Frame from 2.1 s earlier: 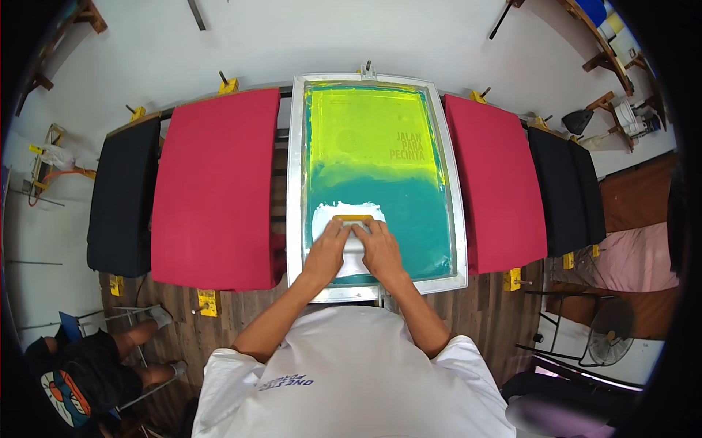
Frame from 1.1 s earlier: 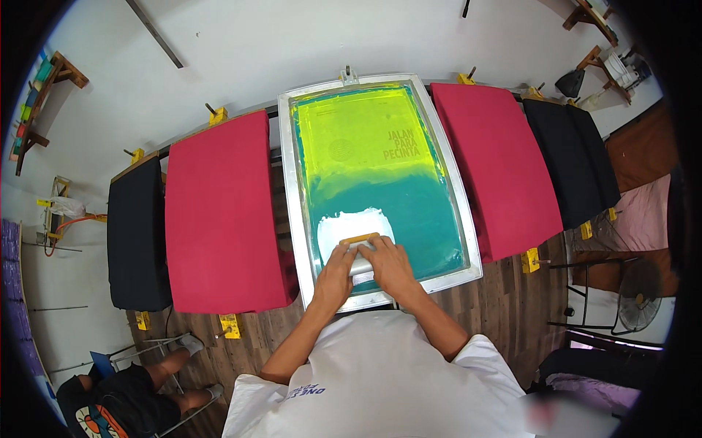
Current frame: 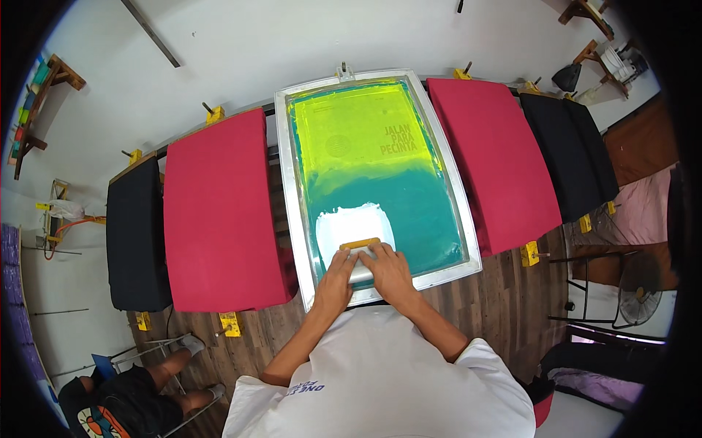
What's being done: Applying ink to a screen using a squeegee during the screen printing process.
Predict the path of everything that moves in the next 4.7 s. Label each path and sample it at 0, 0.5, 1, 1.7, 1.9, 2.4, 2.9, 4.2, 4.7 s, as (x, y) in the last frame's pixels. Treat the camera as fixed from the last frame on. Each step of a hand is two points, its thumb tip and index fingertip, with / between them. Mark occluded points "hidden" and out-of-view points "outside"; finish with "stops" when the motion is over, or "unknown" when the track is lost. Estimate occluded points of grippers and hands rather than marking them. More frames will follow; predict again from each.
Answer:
squeegee with aluminum handle and yellow blade: (362, 257) (362, 261) (366, 269) (366, 276) (366, 276) (368, 281) (354, 224) (361, 251) (365, 275)
left hand: (345, 284)/(355, 254) (345, 287)/(356, 259) (348, 292)/(358, 266) (347, 299)/(358, 271) (348, 302)/(359, 275) (351, 305)/(361, 279) (340, 237)/(349, 215) (342, 266)/(354, 250) (346, 298)/(359, 269)
right hand: (375, 267)/(363, 255) (381, 273)/(364, 259) (380, 278)/(367, 264) (381, 285)/(368, 273) (381, 287)/(369, 276) (385, 292)/(371, 280) (373, 223)/(359, 217) (379, 255)/(366, 246) (386, 287)/(369, 268)

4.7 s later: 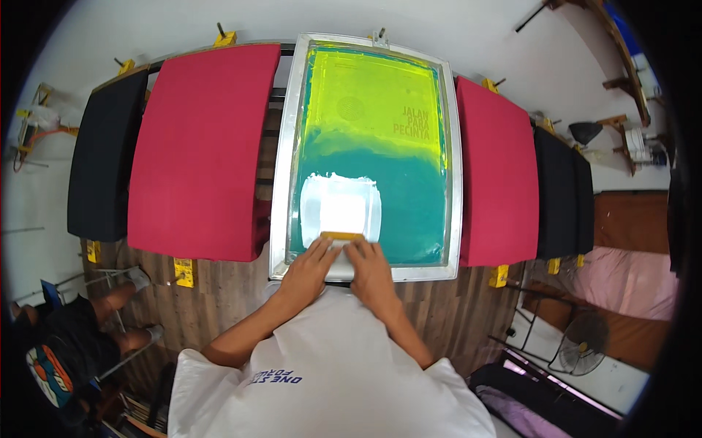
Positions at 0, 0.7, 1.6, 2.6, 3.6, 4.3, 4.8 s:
squeegee with aluminum handle and yellow blade: (341, 252) (342, 231) (343, 245) (347, 202) (341, 225) (345, 191) (347, 207)
left hand: (315, 271)/(337, 244) (318, 244)/(335, 220) (323, 257)/(340, 235) (324, 208)/(344, 192) (320, 232)/(341, 214) (326, 201)/(339, 188) (329, 211)/(344, 195)
right hand: (359, 269)/(347, 246) (360, 244)/(348, 221) (365, 260)/(351, 233) (363, 209)/(353, 192) (361, 235)/(352, 220) (362, 201)/(354, 188) (363, 213)/(355, 198)

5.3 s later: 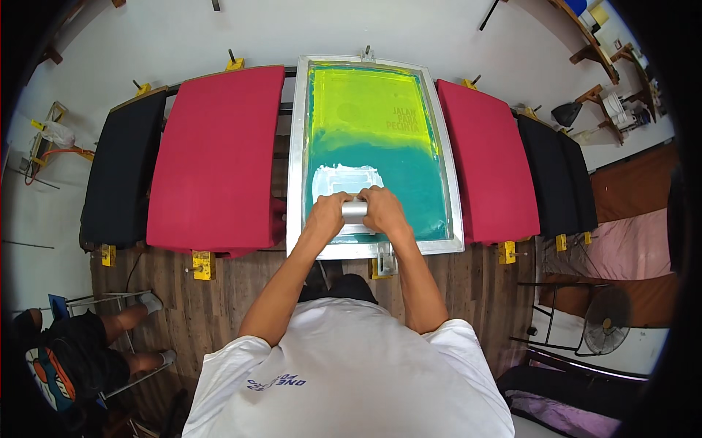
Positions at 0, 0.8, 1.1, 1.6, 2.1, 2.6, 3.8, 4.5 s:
squeegee with aluminum handle and yellow blade: (354, 208) (355, 230) (354, 235) (359, 233) stops
left hand: (337, 213)/(350, 197) (335, 239)/(349, 221) (336, 243)/(349, 224) stops
right hand: (368, 214)/(362, 200) (369, 239)/(362, 222) (369, 243)/(362, 226) (396, 267)/(407, 265) (397, 269)/(391, 277) (396, 268)/(394, 281) stops

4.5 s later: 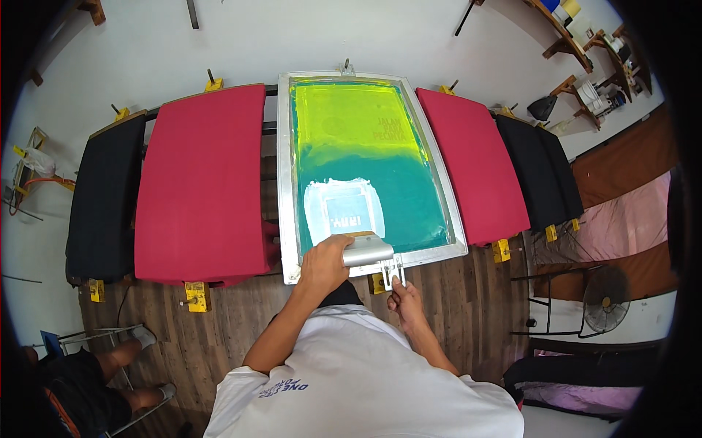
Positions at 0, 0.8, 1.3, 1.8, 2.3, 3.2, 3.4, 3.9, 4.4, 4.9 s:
squeegee with aluminum handle and yellow blade: (362, 250) hidden hidden hidden (361, 250) (359, 251) (357, 250) (351, 250) (342, 234) (329, 220)
right hand: (394, 276)/(395, 289) (393, 277)/(394, 287) (393, 276)/(393, 287) (393, 276)/(394, 288) (393, 276)/(393, 287) (394, 275)/(393, 286) (394, 278)/(392, 288) (367, 258)/(360, 241) (353, 241)/(351, 231) (343, 229)/(339, 218)

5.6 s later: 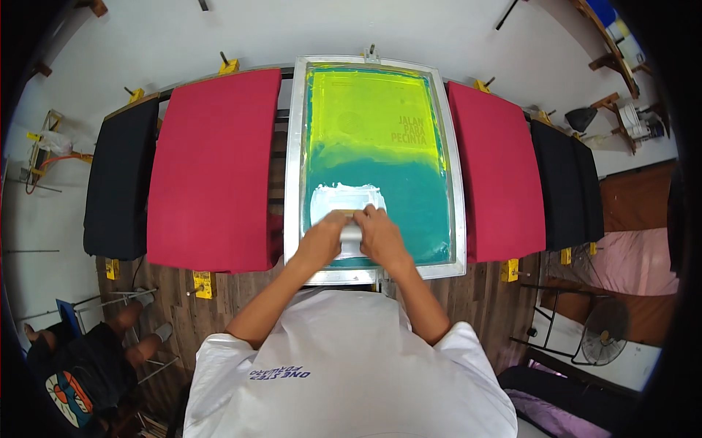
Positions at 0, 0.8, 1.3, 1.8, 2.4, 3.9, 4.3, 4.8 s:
squeegee with aluminum handle and yellow blade: (351, 228) (354, 234) (364, 195) (368, 239) (351, 238) (345, 247) (357, 230) (351, 237)
left hand: (334, 239)/(348, 220) (335, 246)/(351, 227) (347, 202)/(355, 194) (349, 244)/(362, 234) (332, 255)/(348, 231) (327, 260)/(341, 234) (333, 243)/(355, 220) (327, 252)/(346, 228)
right hand: (364, 237)/(355, 223) (369, 246)/(362, 229) (378, 202)/(370, 191) (382, 246)/(374, 232) (369, 252)/(359, 235) (361, 246)/(350, 238) (371, 242)/(365, 229) (367, 247)/(356, 233)

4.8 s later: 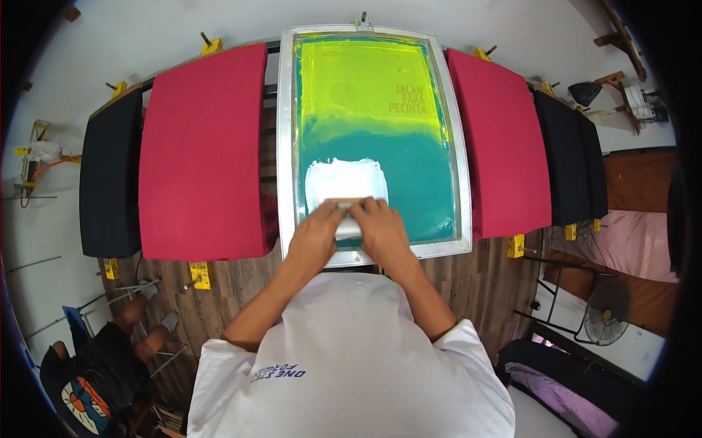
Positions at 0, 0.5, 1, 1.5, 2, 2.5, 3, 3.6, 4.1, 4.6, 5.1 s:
squeegee with aluminum handle and yellow blade: (349, 217) (352, 248) (354, 232) (355, 193) (360, 234) (367, 236) (351, 202) (349, 204) (349, 240) (348, 222) (344, 188)
left hand: (325, 234)/(343, 207) (332, 258)/(347, 236) (334, 244)/(349, 223) (336, 203)/(347, 189) (338, 240)/(352, 224) (345, 245)/(358, 228) (330, 213)/(345, 196) (327, 218)/(341, 197) (329, 251)/(345, 226) (326, 242)/(341, 217) (326, 199)/(340, 183)
right hand: (367, 226)/(355, 212) (374, 255)/(357, 237) (375, 247)/(359, 223) (372, 201)/(359, 183) (381, 242)/(363, 221) (384, 249)/(372, 223) (371, 214)/(357, 195) (371, 216)/(356, 196) (368, 244)/(355, 229) (368, 232)/(358, 217) (362, 197)/(355, 181)

